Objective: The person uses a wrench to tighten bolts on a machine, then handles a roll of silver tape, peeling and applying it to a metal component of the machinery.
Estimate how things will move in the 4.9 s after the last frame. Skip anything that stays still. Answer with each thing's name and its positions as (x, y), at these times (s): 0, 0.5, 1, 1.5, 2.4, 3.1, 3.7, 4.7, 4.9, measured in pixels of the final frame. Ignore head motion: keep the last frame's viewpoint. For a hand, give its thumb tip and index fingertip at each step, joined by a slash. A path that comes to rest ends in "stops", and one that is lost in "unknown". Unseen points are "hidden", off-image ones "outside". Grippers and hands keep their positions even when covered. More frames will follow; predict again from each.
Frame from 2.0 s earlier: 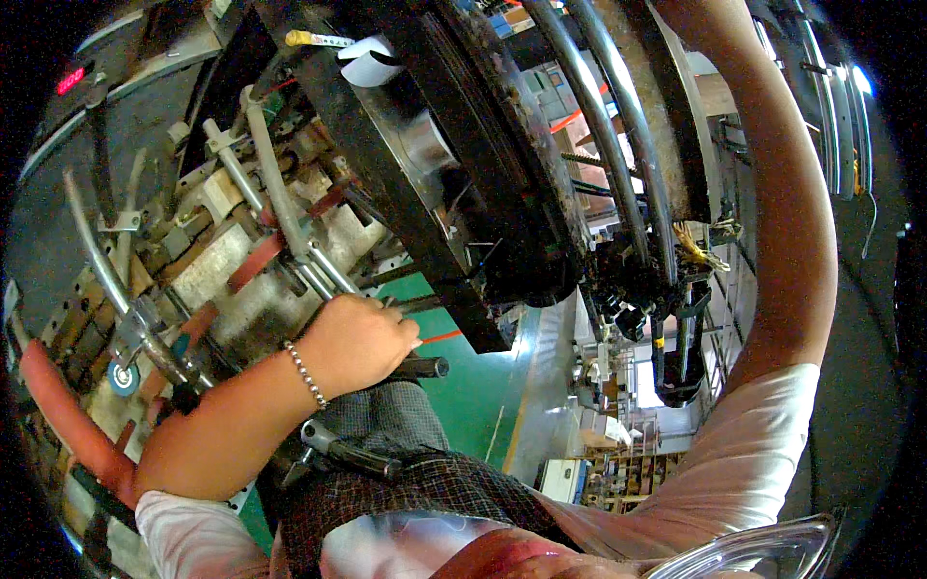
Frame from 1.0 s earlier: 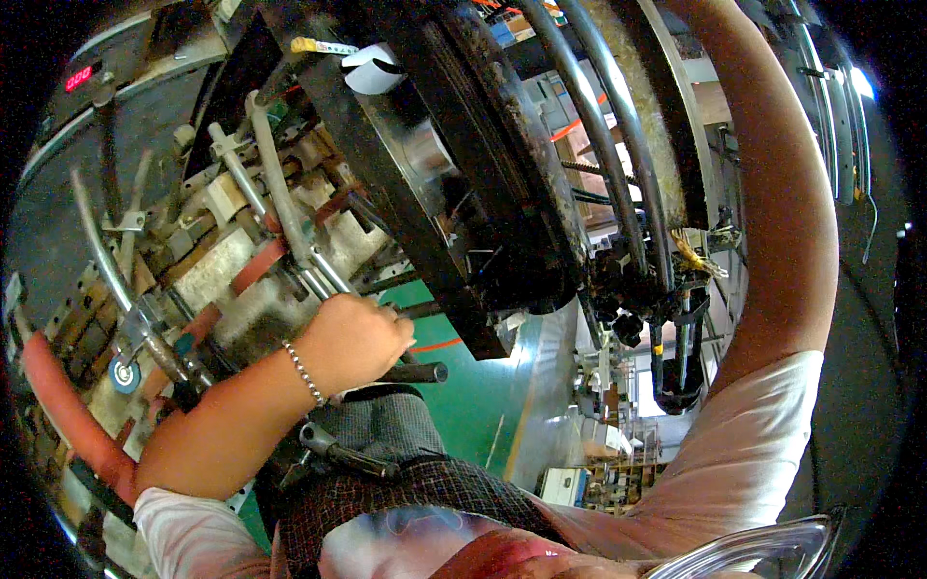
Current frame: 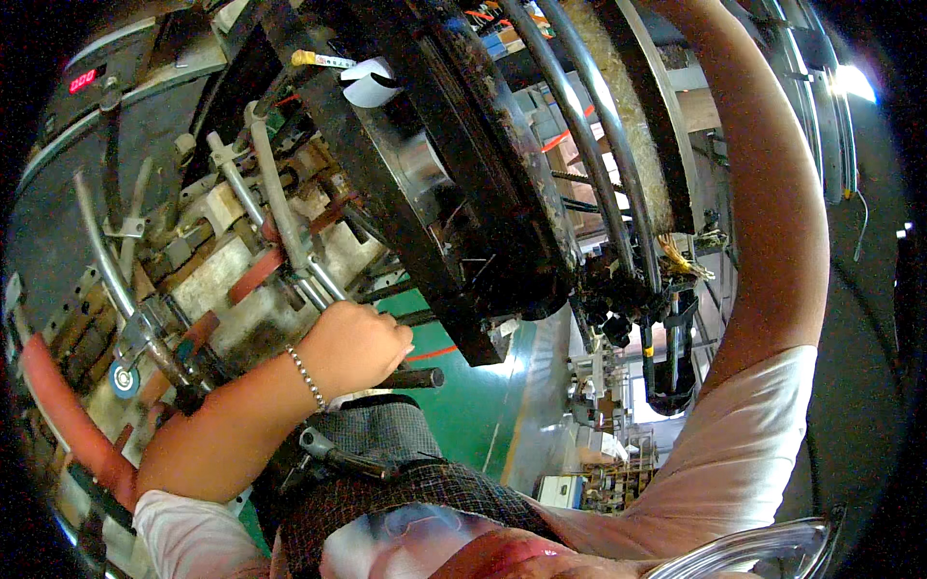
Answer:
left hand: (406, 352)/(383, 344) (405, 354)/(382, 345) (402, 352)/(381, 345) (404, 353)/(380, 346) (400, 354)/(380, 348) (392, 351)/(376, 347) stops
right hand: outside outside outside outside outside (635, 10)/(628, 5) (658, 60)/(643, 49) (688, 124)/(672, 105) (690, 168)/(672, 149)

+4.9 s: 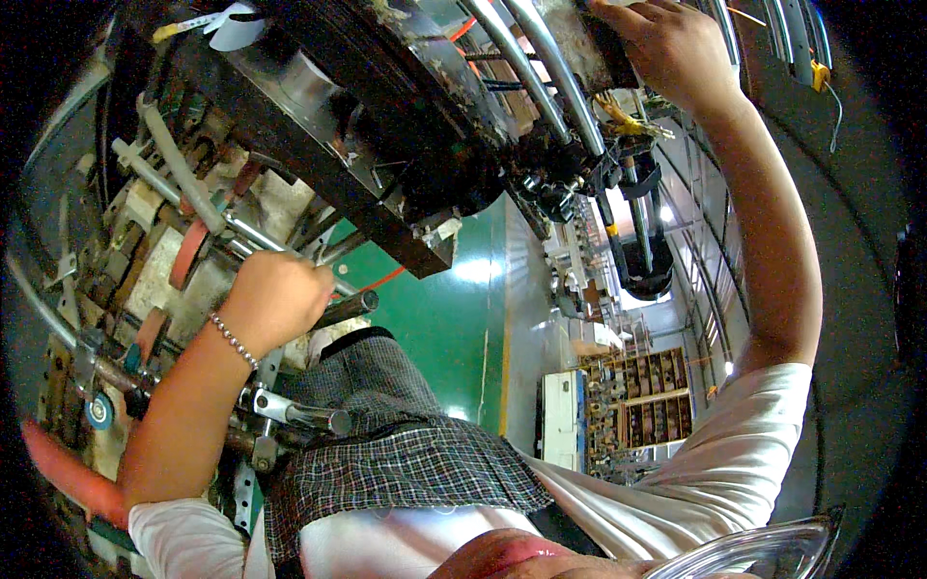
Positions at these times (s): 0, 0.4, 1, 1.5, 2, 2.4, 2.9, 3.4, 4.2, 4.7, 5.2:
metal scraper blade with white taped handle: hidden hidden hidden hidden hidden hidden hidden hidden (660, 195) (566, 279) (532, 248)
left hand: (323, 290)/(306, 291) (323, 290)/(308, 293) (321, 295)/(304, 294) (315, 288)/(298, 291) (317, 288)/(301, 289) (315, 290)/(300, 291) (317, 289)/(301, 289) (315, 287)/(299, 291) (307, 281)/(289, 278) (473, 341)/(458, 332) (419, 335)/(401, 335)
right hand: (622, 21)/(595, 4) (639, 41)/(606, 15) (647, 74)/(624, 54) (646, 56)/(621, 30) (655, 81)/(636, 59) (652, 72)/(629, 48) (656, 68)/(630, 41) (649, 96)/(632, 69) (666, 205)/(666, 177) (569, 298)/(565, 265) (522, 248)/(537, 239)

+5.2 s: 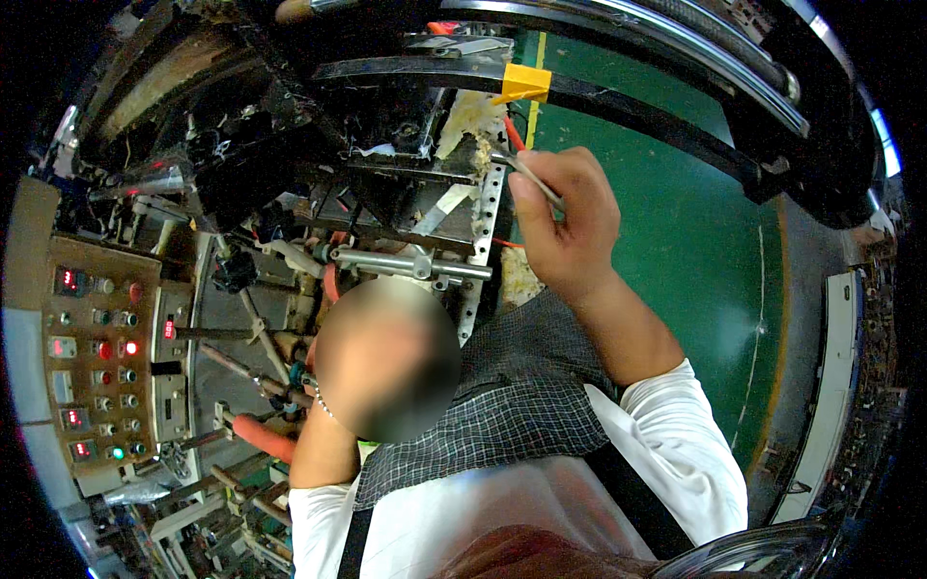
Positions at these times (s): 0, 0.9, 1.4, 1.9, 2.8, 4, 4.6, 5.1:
metal scraper blade with white taped handle: (527, 174) (518, 101) (513, 72) (531, 186) (505, 280) (408, 339) (303, 348) (78, 150)
left hand: (425, 338)/(409, 340) (418, 326)/(404, 328) (412, 325)/(397, 331) (413, 317)/(401, 315) (382, 314)/(374, 327) (307, 361)/(310, 365) (297, 386)/(299, 351) (80, 156)/(89, 154)
right hand: (512, 182)/(517, 159) (507, 164)/(497, 147) (550, 88)/(533, 102) (549, 189)/(545, 205) (528, 284)/(528, 291) (436, 347)/(425, 325) (382, 366)/(371, 340) (524, 314)/(526, 305)

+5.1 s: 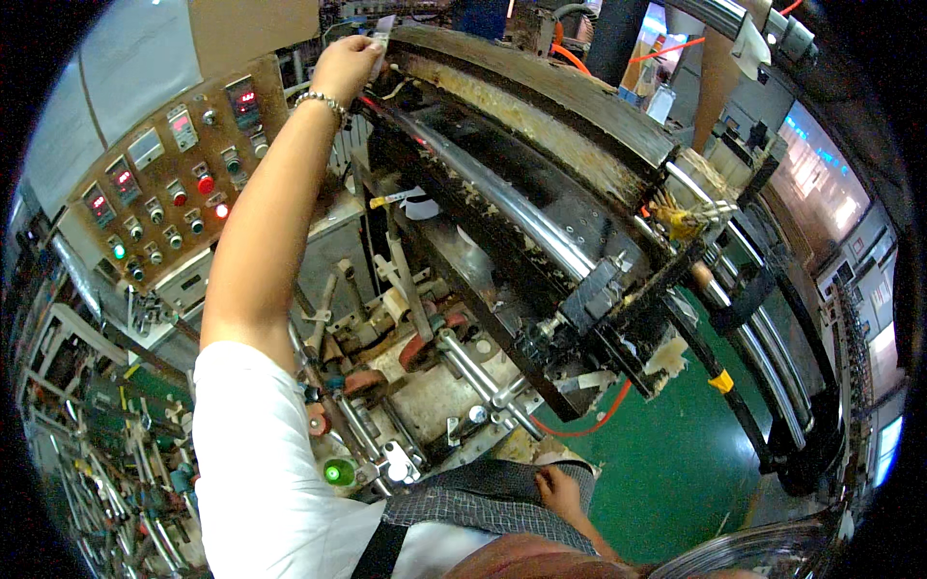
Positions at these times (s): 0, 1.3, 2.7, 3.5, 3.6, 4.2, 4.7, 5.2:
metal scraper blade with white taped handle: (381, 38) (428, 42) (534, 93) (594, 122) (581, 107) (602, 449) (575, 497) (606, 419)
left hand: (379, 45)/(379, 52) (422, 54)/(410, 60) (503, 106)/(501, 100) (563, 135)/(552, 129) (558, 129)/(554, 119) (591, 470)/(605, 423) (539, 505)/(559, 483) (517, 503)/(518, 486)
right hand: (535, 478)/(540, 473) (562, 489)/(576, 479) unknown

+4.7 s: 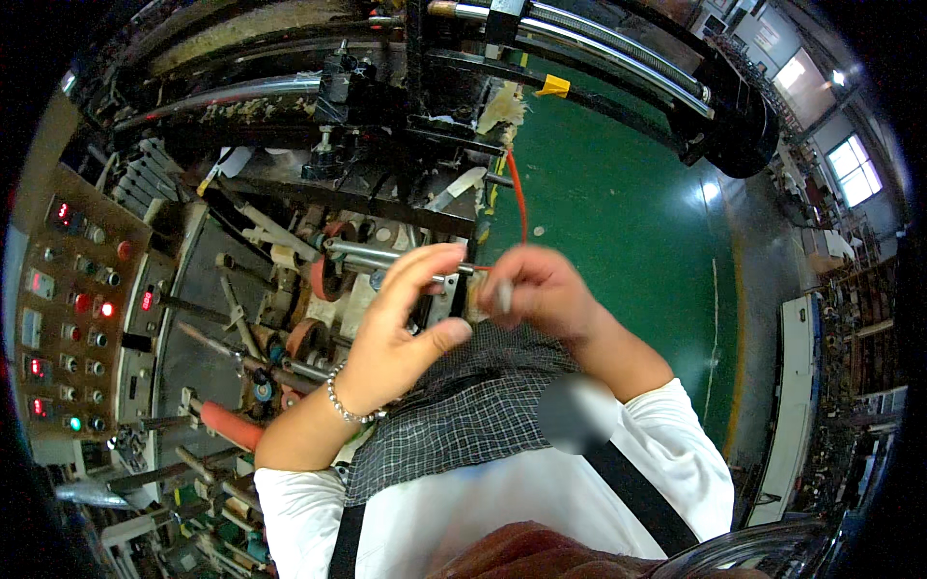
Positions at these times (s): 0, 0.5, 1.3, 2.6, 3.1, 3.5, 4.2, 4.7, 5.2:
metal scraper blade with white taped handle: (503, 295) (495, 211) (195, 40) hidden hidden hidden hidden hidden hidden
left hand: (465, 324)/(469, 290) (454, 338)/(443, 321) (371, 313)/(354, 308) (400, 277)/(386, 278) (389, 273)/(377, 278) (388, 269)/(375, 274) (383, 265)/(371, 272) stops
right hand: (502, 294)/(488, 287) (493, 228)/(496, 230) (208, 46)/(197, 33) (194, 4)/outside outside outside outside outside outside

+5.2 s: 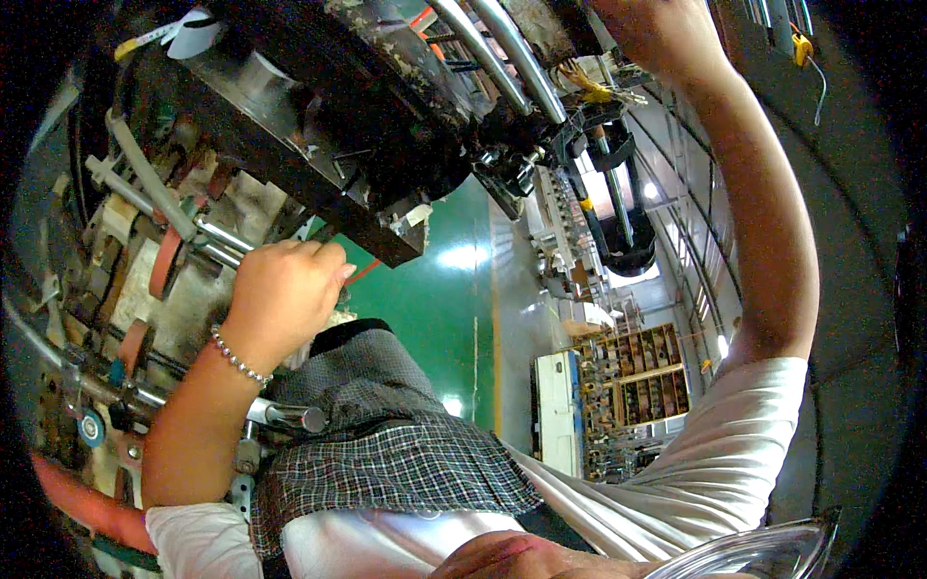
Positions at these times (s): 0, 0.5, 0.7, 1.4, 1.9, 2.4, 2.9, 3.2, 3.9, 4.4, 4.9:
metal scraper blade with white taped handle: hidden hidden hidden hidden (634, 163) (513, 205) (470, 190) (445, 181) (437, 212) (437, 283) (444, 270)
left hand: (342, 269)/(321, 274) (336, 268)/(313, 271) (335, 264)/(315, 268) (332, 264)/(311, 266) (314, 255)/(297, 258) (279, 270)/(264, 278) (277, 263)/(258, 288) (267, 264)/(249, 286) (272, 256)/(263, 256) (451, 298)/(435, 262) (421, 261)/(408, 243)
right hand: (614, 12)/outside (611, 23)/(587, 3) (618, 43)/(586, 21) (622, 51)/(602, 31) (647, 188)/(650, 148) (507, 215)/(512, 202) (462, 182)/(471, 172) (449, 201)/(456, 185) (437, 220)/(430, 228) (449, 301)/(439, 298) (461, 287)/(447, 290)

